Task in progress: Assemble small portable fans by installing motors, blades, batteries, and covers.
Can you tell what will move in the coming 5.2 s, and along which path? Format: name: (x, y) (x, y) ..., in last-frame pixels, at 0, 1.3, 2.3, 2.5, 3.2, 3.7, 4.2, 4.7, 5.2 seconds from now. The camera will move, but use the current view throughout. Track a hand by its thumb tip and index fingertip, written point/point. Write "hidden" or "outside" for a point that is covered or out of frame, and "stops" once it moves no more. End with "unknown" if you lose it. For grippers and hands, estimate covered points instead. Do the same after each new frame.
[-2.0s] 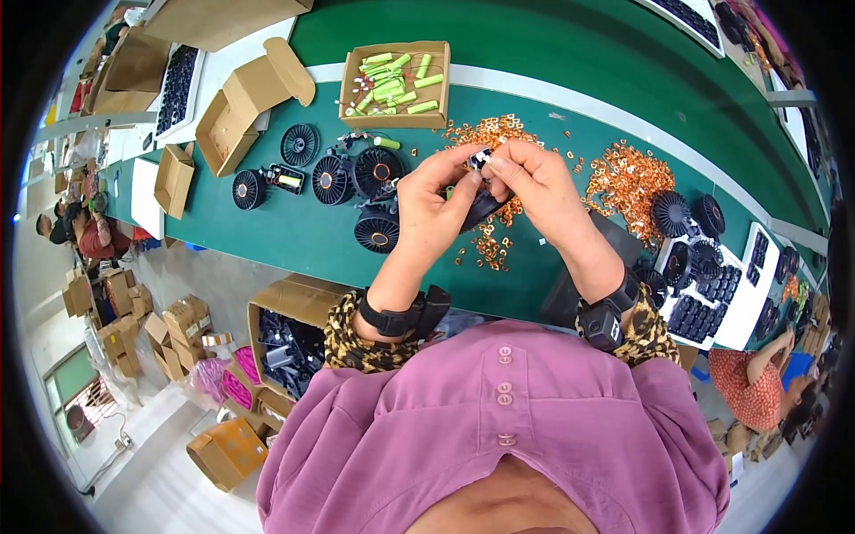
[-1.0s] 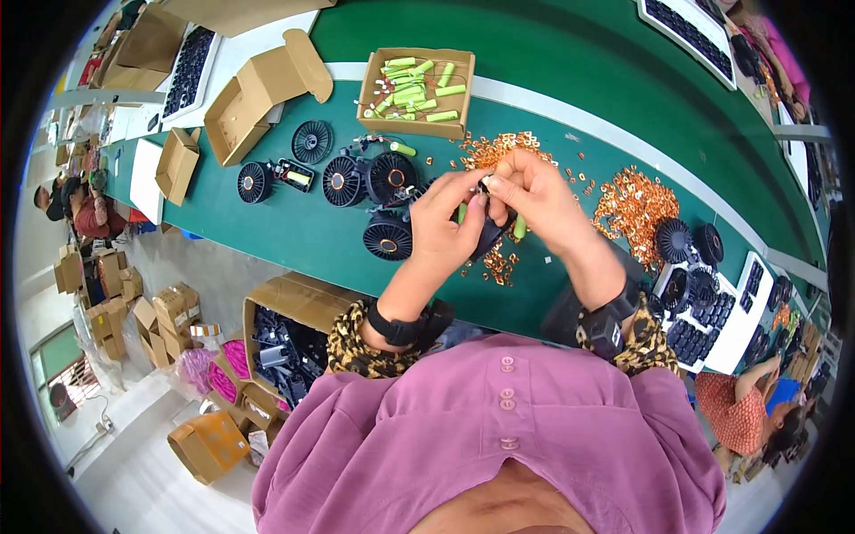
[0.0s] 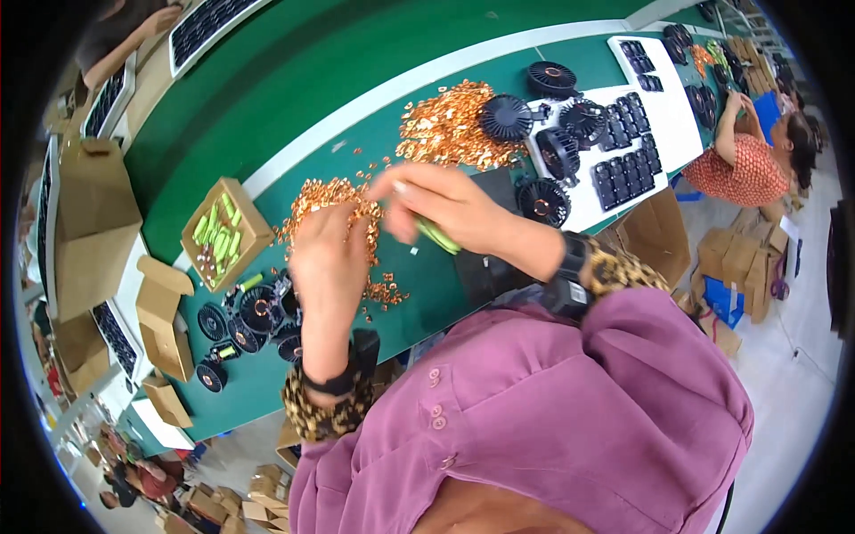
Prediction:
black fan head with circuit board: (505, 117) (361, 245) (316, 264) (312, 260) hidden hidden hidden (293, 256) (293, 256)
black fan head with circuit board: (550, 79) (550, 79) (550, 79) (550, 79) (550, 79) (538, 72) (495, 118) (401, 227) (350, 240)
black fan head with circuit board: (584, 123) (584, 123) (584, 123) (584, 123) (584, 123) (584, 123) (547, 86) (428, 141) (389, 182)
green battery with wire: (438, 236) (411, 233) (330, 242) (308, 234) hidden hidden hidden hidden (281, 238)
green battery with wire: hidden hidden hidden hidden (427, 221) (525, 188) (590, 169) hidden hidden
left hand: (365, 223)/(360, 205) (335, 221)/(330, 197) (283, 260)/(277, 242) (278, 268)/(272, 251) (326, 190)/(322, 165) (558, 107)/(572, 104) (514, 84)/(513, 78) (396, 174)/(381, 147) (372, 215)/(349, 181)
right hand: (395, 193)/(372, 204) (349, 208)/(350, 220) (253, 210)/(257, 206) (219, 217)/(219, 210) (377, 178)/(376, 189) (558, 215)/(548, 222) (581, 125)/(570, 125) (439, 189)/(421, 92) (411, 223)/(376, 130)

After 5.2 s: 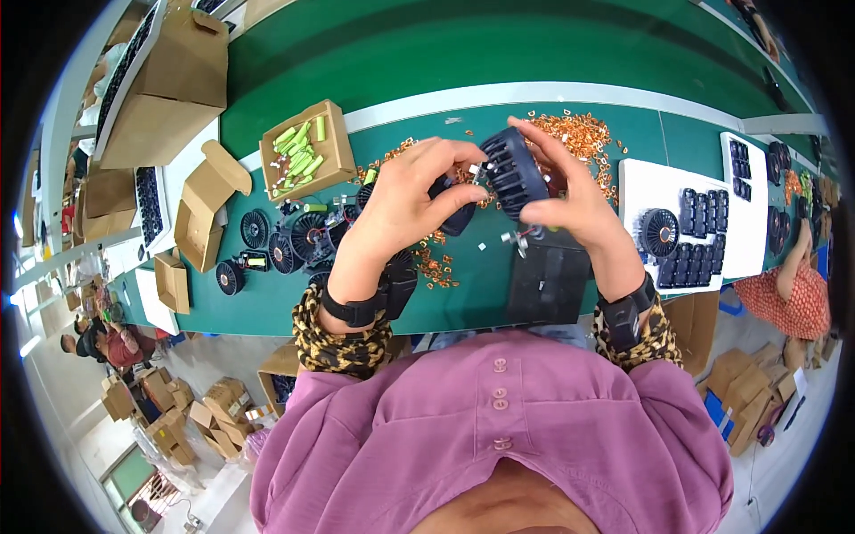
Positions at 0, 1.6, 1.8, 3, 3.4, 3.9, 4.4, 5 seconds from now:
black fan head with circuit board: (452, 207) (469, 212) (478, 202) (415, 218) (432, 230) (431, 230) (401, 242) hidden
black fan head with circuit board: (514, 172) (520, 160) (523, 149) (485, 157) stops
green battery with wire: hidden hidden hidden (493, 235) (459, 238) (459, 241) (444, 283) (391, 312)
left hand: (483, 194)/(479, 154) (475, 192)/(494, 147) (462, 179)/(486, 139) (408, 196)/(407, 168) (403, 196)/(405, 173) (410, 200)/(411, 179) (386, 217)/(387, 205) (322, 250)/(323, 239)
right hand: (517, 217)/(516, 122) (520, 220)/(513, 112) (506, 194)/(532, 104) (455, 184)/(447, 192) (419, 188)/(418, 207) (424, 189)/(421, 212) (411, 210)/(407, 235) (333, 243)/(347, 247)

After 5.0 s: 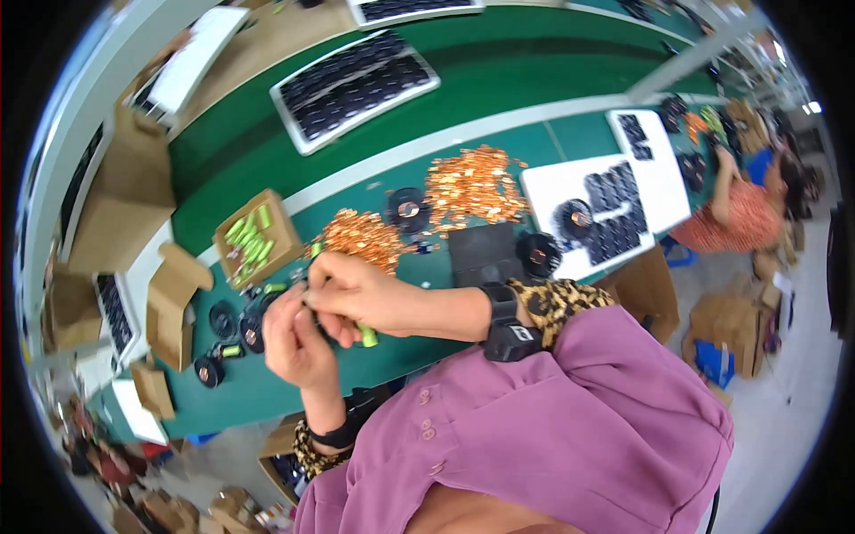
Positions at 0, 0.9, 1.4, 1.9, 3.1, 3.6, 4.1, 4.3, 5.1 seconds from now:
black fan head with circuit board: (538, 254) (538, 254) (538, 254) (538, 254) (538, 254) (538, 254) (538, 254) (538, 254) (494, 240)
green battery with wire: (366, 334) (250, 367) (240, 366) (225, 357) (236, 352) stops
green battery with wire: hidden hidden hidden hidden hidden hidden (535, 268) (592, 268) (542, 255)
white tray of black covers: (354, 89) (377, 88) (471, 87) (681, 164) stops
left hand: (299, 305)/(298, 295) (231, 394)/(227, 386) (218, 379)/(213, 373) (221, 371)/(211, 362) (250, 266)/(246, 260) (246, 244)/(244, 244) (499, 235)/(495, 233) (509, 218)/(505, 213) (491, 223)/(497, 206)
right hand: (307, 295)/(318, 297) (442, 67)/(433, 70) (576, 101)/(552, 101) (687, 212)/(677, 213) (414, 240)/(407, 236) (395, 271)/(385, 257) (530, 250)/(522, 245) (586, 250)/(580, 250) (508, 225)/(500, 227)

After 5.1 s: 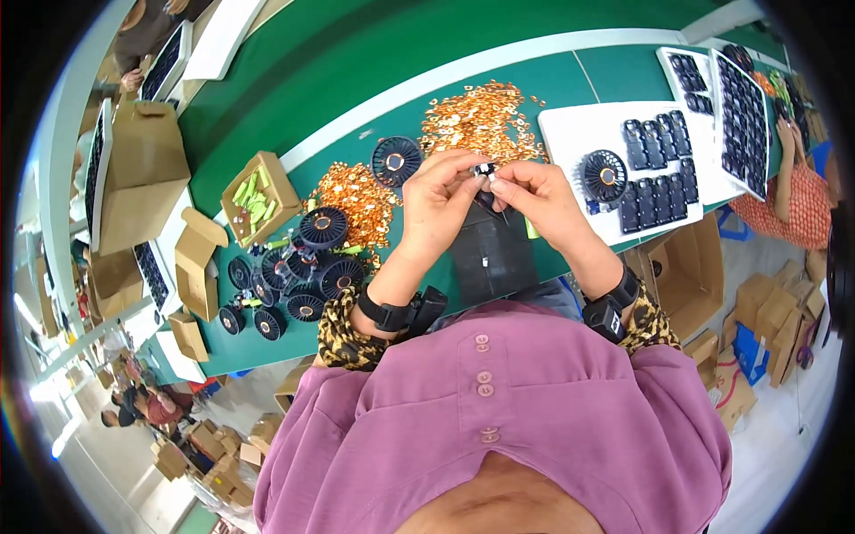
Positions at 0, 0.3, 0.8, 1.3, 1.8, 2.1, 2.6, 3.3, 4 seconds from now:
black fan head with circuit board: (603, 175) (603, 175) (603, 175) (603, 175) (603, 175) (603, 175) (603, 175) (603, 175) (482, 203)
black fan head with circuit board: (484, 200) (458, 202) (431, 205) (390, 241) (381, 208) (396, 203) (386, 209) stops
green battery with wire: (532, 228) (505, 228) (482, 237) (451, 243) (436, 244) (428, 245) (418, 245) stops
green battery with wire: hidden hidden hidden hidden hidden hidden hidden (612, 270) (556, 221)
left hand: (480, 180)/(485, 159) (448, 189)/(451, 166) (427, 197)/(430, 179) (386, 230)/(379, 207) (257, 220)/(253, 226) (251, 214)/(250, 230) (372, 180)/(357, 190) (581, 219)/(590, 213) (519, 179)/(518, 142)
right hand: (495, 184)/(488, 186) (462, 189)/(459, 196) (442, 189)/(442, 202) (402, 217)/(408, 224) (404, 247)/(407, 241) (433, 249)/(441, 245) (420, 197)/(418, 168) (622, 241)/(617, 242) (550, 174)/(540, 181)

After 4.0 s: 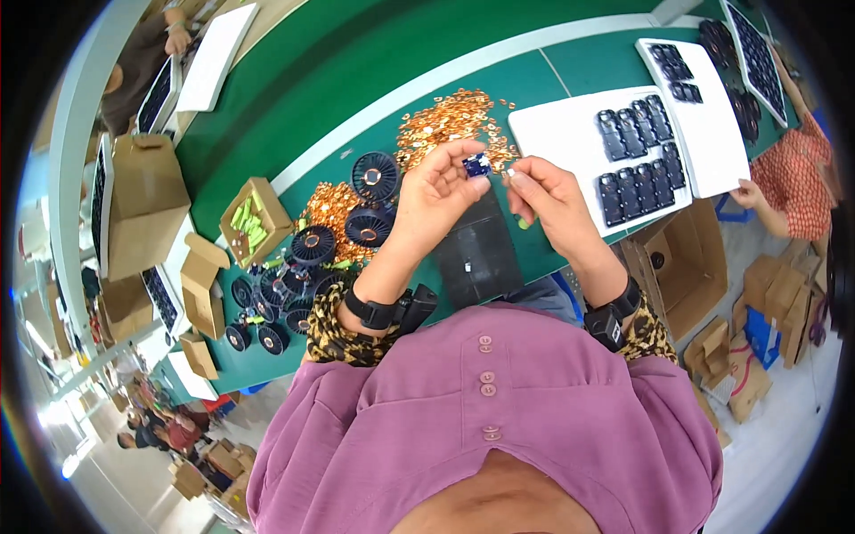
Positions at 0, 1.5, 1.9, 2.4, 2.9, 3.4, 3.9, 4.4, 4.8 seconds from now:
black fan head with circuit board: (375, 176) (375, 176) (375, 176) (383, 172) (410, 150) (317, 269) (283, 362) (274, 350) (278, 327)
black fan head with circuit board: (452, 211) (386, 250) (376, 280) (308, 271) (336, 167) (359, 160) stops
green battery with wire: (525, 222) (437, 266) (433, 285) (341, 295) hidden hidden hidden hidden hidden
left hand: (484, 183)/(479, 147) (375, 234)/(371, 214) (363, 272)/(358, 253) (296, 282)/(293, 264) (361, 183)/(375, 167) (295, 286)/(281, 279) (278, 368)/(271, 364) (262, 342)/(254, 329) (254, 316)/(245, 301)
right hand: (514, 175)/(506, 183) (380, 224)/(380, 242) (371, 252)/(375, 262) (415, 177)/(353, 154) (427, 180)/(407, 96) (350, 283)/(300, 219) (251, 235)/(249, 226) (231, 215)/(230, 215) (233, 202)/(229, 204)

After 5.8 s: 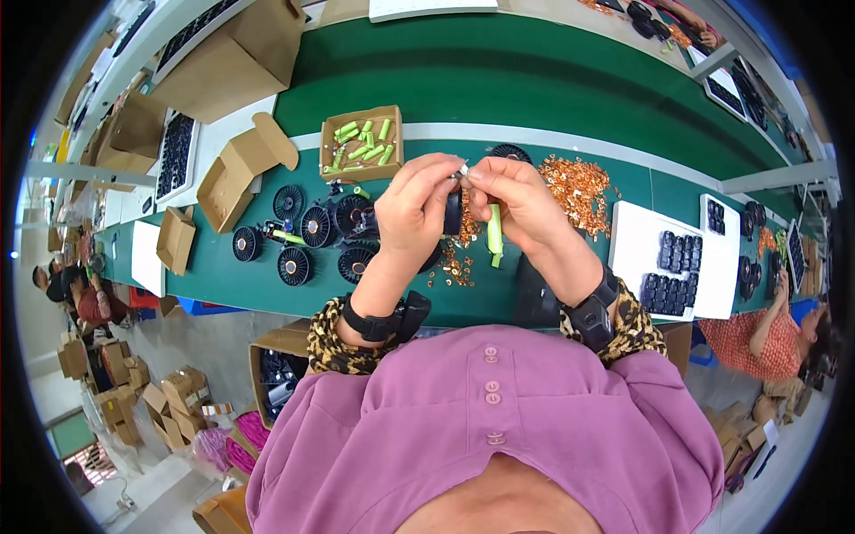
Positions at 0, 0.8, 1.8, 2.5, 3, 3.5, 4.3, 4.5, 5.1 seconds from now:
black fan head with circuit board: (452, 211) (609, 207) (635, 253) stops
green battery with wire: (494, 232) (641, 258) (620, 266) stops
black fan handle shell: hidden hidden hidden hidden (278, 387) (266, 354) (578, 295) (575, 296) (572, 300)
left hand: (449, 177)/(457, 160) (472, 364)/(482, 359) (529, 342)/(536, 333) (518, 323)/(527, 312) (278, 402)/(270, 380) (273, 375)/(260, 338) (575, 298)/(577, 253) (573, 307)/(572, 258) (571, 312)/(570, 267)
right hand: (475, 169)/(470, 183) (634, 238)/(632, 225) (599, 325)/(594, 316) (579, 322)/(575, 314) (551, 345)/(544, 340) (562, 350)/(558, 344) (586, 306)/(592, 310) (580, 308)/(586, 313) (578, 308)/(588, 318)

